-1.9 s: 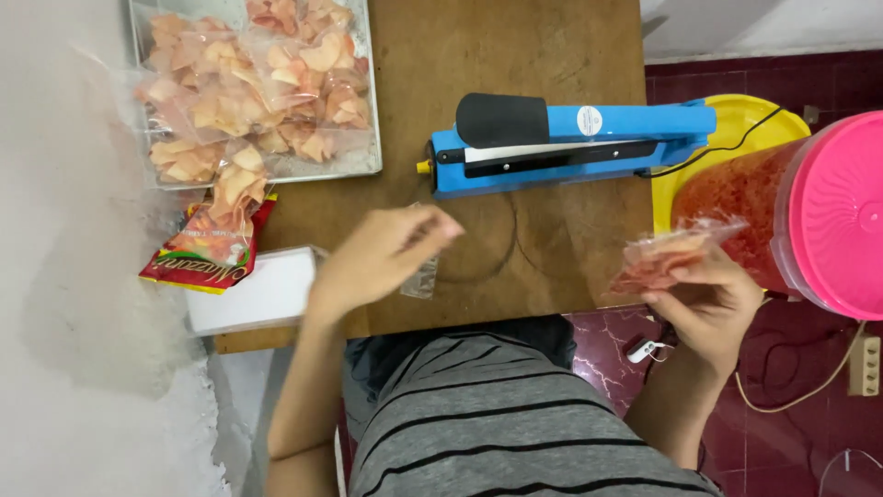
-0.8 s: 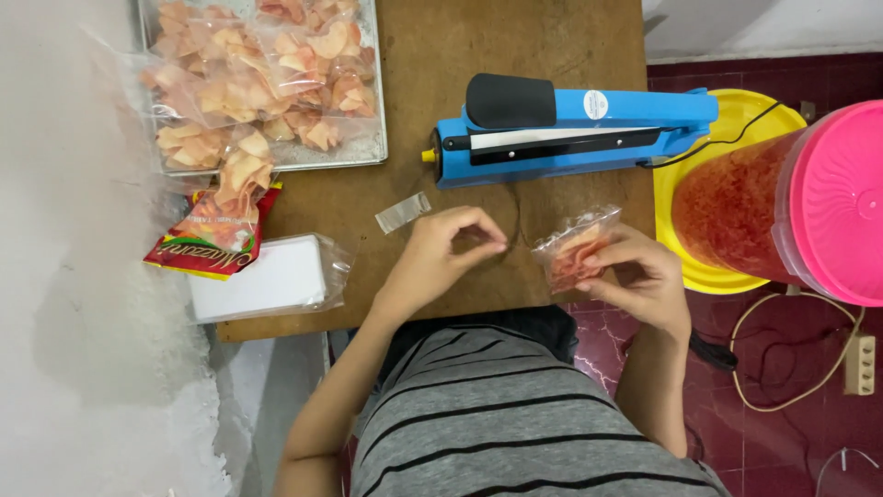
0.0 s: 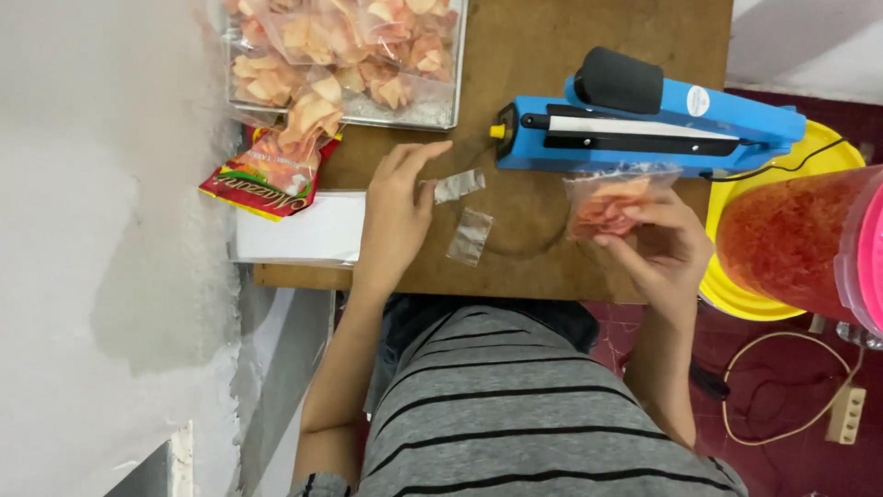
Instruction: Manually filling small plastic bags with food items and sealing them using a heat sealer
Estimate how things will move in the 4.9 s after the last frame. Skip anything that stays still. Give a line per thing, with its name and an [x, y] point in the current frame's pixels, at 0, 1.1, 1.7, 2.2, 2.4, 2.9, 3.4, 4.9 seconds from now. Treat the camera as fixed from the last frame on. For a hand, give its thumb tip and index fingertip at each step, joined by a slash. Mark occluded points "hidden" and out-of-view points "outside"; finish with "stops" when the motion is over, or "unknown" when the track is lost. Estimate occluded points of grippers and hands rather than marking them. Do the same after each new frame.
small clear bag of reddish chips: [614, 204] [424, 141] [384, 10] outside outside outside outside outside
small clear bag of pale orange chips: [312, 120] [312, 120] [308, 114] [307, 102] [276, 17] outside outside outside
left hand: [429, 185]/[448, 140] [424, 155]/[410, 120] [284, 102]/[275, 85] [277, 132]/[267, 78] [227, 56]/outside outside outside [479, 128]/[488, 103]
right hand: [597, 235]/[631, 210] [427, 140]/[430, 122] outside outside outside outside [263, 41]/outside [744, 89]/[742, 67]

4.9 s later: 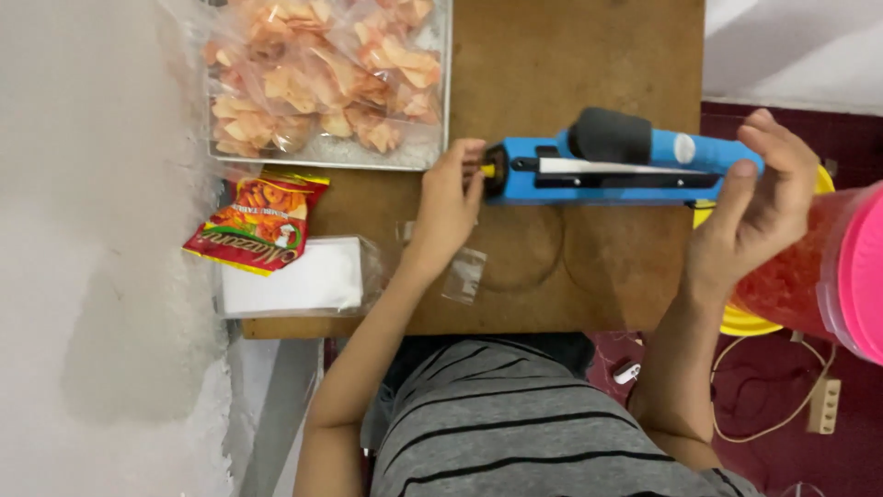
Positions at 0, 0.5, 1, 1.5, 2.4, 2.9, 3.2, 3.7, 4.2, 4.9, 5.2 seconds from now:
blue heat sealer: [624, 168] [612, 172] [613, 172] [611, 172] [638, 168] [663, 183] [641, 180] [641, 180] [651, 140] [656, 25] outside
left hand: [477, 172]/[486, 148] [475, 169]/[478, 141] [473, 167]/[469, 142] [472, 168]/[468, 144] [488, 168]/[515, 151] [603, 222]/[646, 184] [548, 200]/[549, 174] [599, 248]/[605, 244] [598, 190]/[615, 189] [612, 89]/[615, 85] [619, 63]/[619, 67]
right hand: [755, 158]/[750, 134] [689, 97]/[679, 94] [675, 98]/[666, 98] [680, 97]/[667, 95] [681, 168]/[660, 159] [677, 177]/[656, 122] [778, 190]/[804, 130] [614, 233]/[615, 226] [628, 186]/[623, 177] [640, 83]/[630, 70] [648, 58]/[634, 47]

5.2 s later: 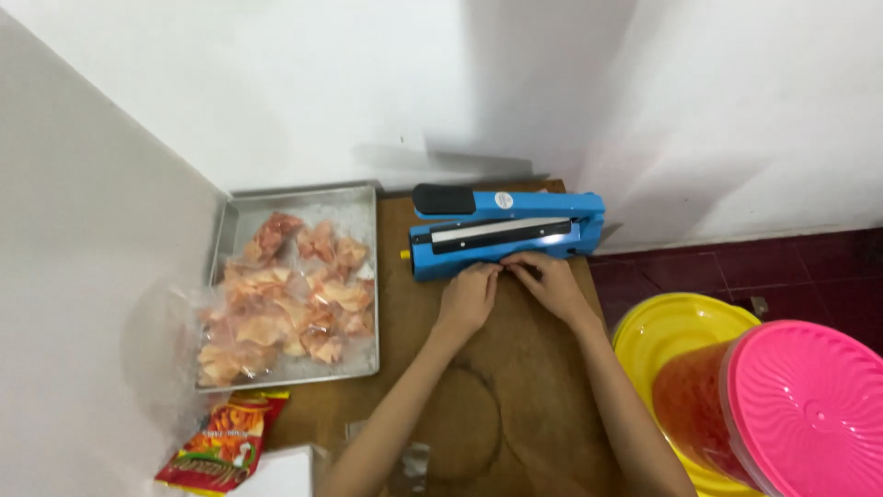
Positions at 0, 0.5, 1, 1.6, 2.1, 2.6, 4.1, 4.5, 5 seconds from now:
blue heat sealer: [505, 232] [503, 224] [501, 222] [500, 214] [500, 209] [498, 210] [500, 208] [475, 210] [476, 210]
left hand: [495, 272]/[502, 271] [497, 260]/[501, 264] [500, 258]/[503, 263] [500, 250]/[504, 259] [504, 250]/[507, 252] [560, 245]/[569, 229] [563, 245]/[570, 228] [562, 243]/[563, 231] [544, 241]/[549, 227]
right hand: [512, 266]/[501, 260] [511, 258]/[500, 252] [510, 257]/[496, 248] [514, 249]/[499, 238] [519, 247]/[507, 235] [581, 219]/[599, 192] [590, 207]/[595, 193] [570, 208]/[572, 198] [551, 206]/[566, 187]

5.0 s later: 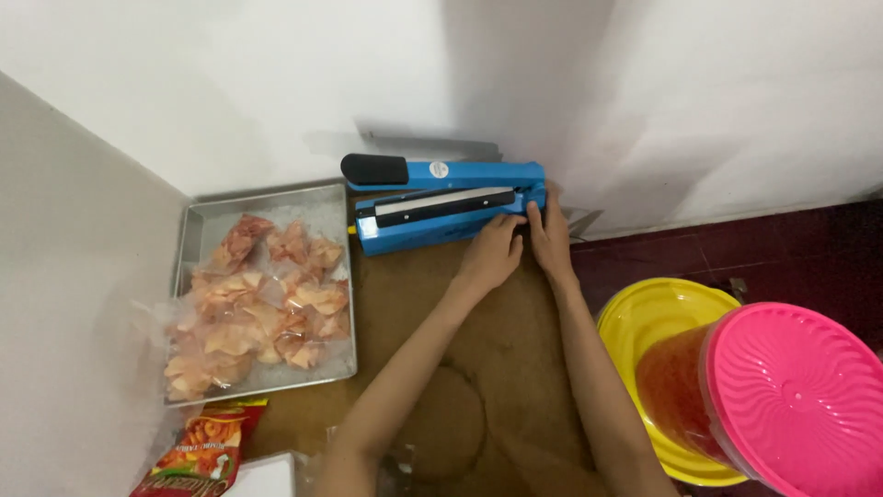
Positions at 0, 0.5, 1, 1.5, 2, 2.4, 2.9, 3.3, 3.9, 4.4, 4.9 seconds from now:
blue heat sealer: [448, 206] [447, 204] [449, 206] [449, 208] [451, 210] [447, 240] stops
narrow clear plastic strip: hidden hidden hidden hidden hidden [362, 436] [350, 447] [341, 455] [318, 473] [302, 460] [356, 460]
narrow clear plastic strip: hidden hidden hidden hidden hidden [315, 455] [305, 471] [298, 483] outside outside [349, 483]
left hand: [519, 235]/[524, 220] [509, 229]/[521, 217] [513, 231]/[525, 220] [515, 234]/[524, 227] [518, 237]/[524, 229] [400, 314]/[425, 296] [230, 471]/[266, 463] [317, 478]/[304, 444] outside/[281, 477] [272, 481]/[268, 479] outside/[358, 455]
right hand: [524, 199]/[540, 178] [522, 198]/[539, 173] [529, 200]/[547, 177] [531, 206]/[550, 184] [533, 209]/[557, 185] [471, 271]/[478, 269] outside [362, 454]/[350, 419] [348, 461]/[349, 450] [326, 454]/[331, 446] [374, 451]/[377, 442]

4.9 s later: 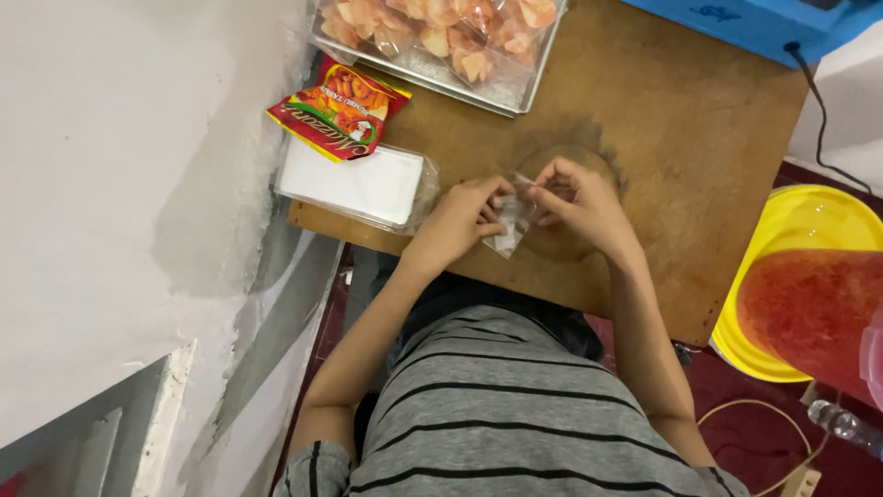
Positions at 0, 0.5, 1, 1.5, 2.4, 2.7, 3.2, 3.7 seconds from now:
short wide clear plastic scrap: [506, 235] [506, 235] [506, 235] [502, 231] [519, 177] [491, 163] [357, 191] [316, 174]
narrow clear plastic strip: [520, 191] [526, 212] [525, 204] [515, 222] [529, 168] [491, 157] [325, 195] [277, 176]
narrow clear plastic strip: [505, 207] [523, 204] [519, 189] [510, 223] [523, 168] [485, 157] [319, 198] [270, 190]
left hand: [507, 232]/[511, 190] [516, 235]/[516, 210] [509, 234]/[508, 201] [515, 222]/[508, 216] [535, 216]/[539, 161] [491, 164]/[493, 148] [344, 195]/[332, 178] [284, 195]/[283, 191]
right hand: [533, 193]/[535, 188] [537, 229]/[539, 224] [533, 232]/[544, 204] [519, 230]/[524, 220] [528, 187]/[538, 176] [484, 176]/[489, 164] [344, 201]/[347, 188] [340, 148]/[311, 141]

